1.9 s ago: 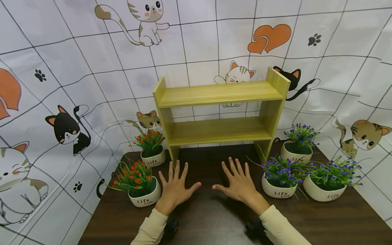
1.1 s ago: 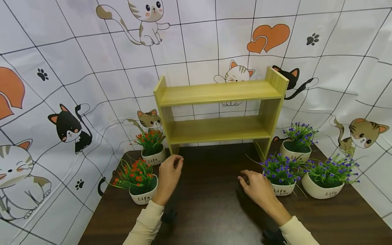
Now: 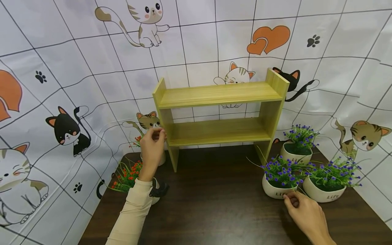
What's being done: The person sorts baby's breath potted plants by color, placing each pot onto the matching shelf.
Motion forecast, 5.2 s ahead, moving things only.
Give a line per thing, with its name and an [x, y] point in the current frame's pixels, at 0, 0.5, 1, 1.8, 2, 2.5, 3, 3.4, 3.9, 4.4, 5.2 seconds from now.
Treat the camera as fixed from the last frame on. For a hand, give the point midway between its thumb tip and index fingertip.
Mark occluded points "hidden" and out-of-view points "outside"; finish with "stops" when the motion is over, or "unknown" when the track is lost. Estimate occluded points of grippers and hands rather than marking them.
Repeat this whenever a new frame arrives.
white pot with purple flowers: [281, 180] [281, 180] [281, 180] [277, 181] [277, 181] [272, 179] [260, 169] [248, 160] [233, 156] [218, 149] [199, 141]
left hand: [162, 129] [158, 118] [161, 113] [162, 116] stops
right hand: [282, 196] [293, 185] [287, 180] [281, 181] [281, 181] [275, 178] [262, 167] [248, 160] [233, 158] [218, 152] [199, 142]

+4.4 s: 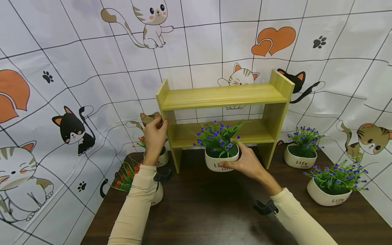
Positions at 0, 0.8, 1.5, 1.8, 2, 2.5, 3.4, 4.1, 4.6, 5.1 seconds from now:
white pot with purple flowers: [221, 150] [202, 142] [197, 135] [196, 133] [196, 131] [195, 126] [192, 123] stops
right hand: [221, 153] [202, 143] [199, 136] [198, 133] [198, 131] [199, 127] [195, 123] [197, 119] [212, 122] [230, 124]

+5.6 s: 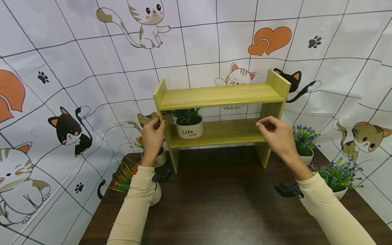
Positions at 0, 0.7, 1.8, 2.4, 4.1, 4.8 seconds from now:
white pot with purple flowers: [332, 181] [332, 181] [332, 181] [332, 181] [325, 184] [321, 182]
right hand: [255, 124] [297, 131] [358, 153] [368, 168] [334, 188] unknown

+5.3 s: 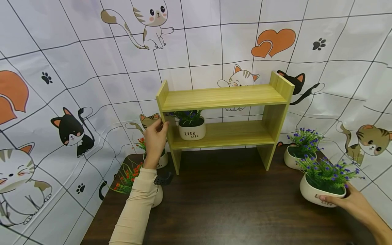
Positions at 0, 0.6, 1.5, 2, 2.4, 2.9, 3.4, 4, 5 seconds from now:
white pot with purple flowers: [324, 184] [313, 174] [287, 159] [269, 153] [257, 147] [247, 143] [238, 139] [230, 134] [225, 126]
right hand: [332, 184] [320, 176] [294, 163] [275, 155] [261, 150] [248, 145] [241, 141] [232, 136] [226, 125]

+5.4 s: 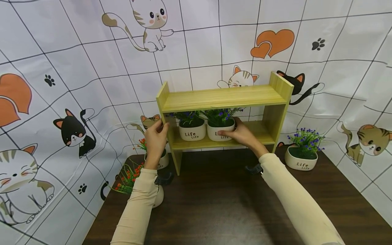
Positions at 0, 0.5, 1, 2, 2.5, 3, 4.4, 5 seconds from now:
right hand: [223, 123] [222, 122] [226, 120] [250, 128] [270, 136] [298, 141] [319, 151] [307, 154]

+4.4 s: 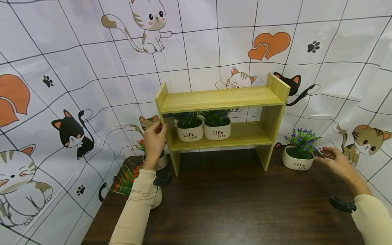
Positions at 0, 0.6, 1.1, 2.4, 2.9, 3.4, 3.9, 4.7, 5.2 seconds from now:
white pot with purple flowers: [299, 153] [299, 153] [298, 154] [297, 156] [299, 155] [299, 152] [300, 150] [295, 148] [289, 147]
right hand: [315, 151] [304, 154] [302, 156] [301, 157] [301, 155] [302, 154] [302, 151] [297, 150] [292, 149]

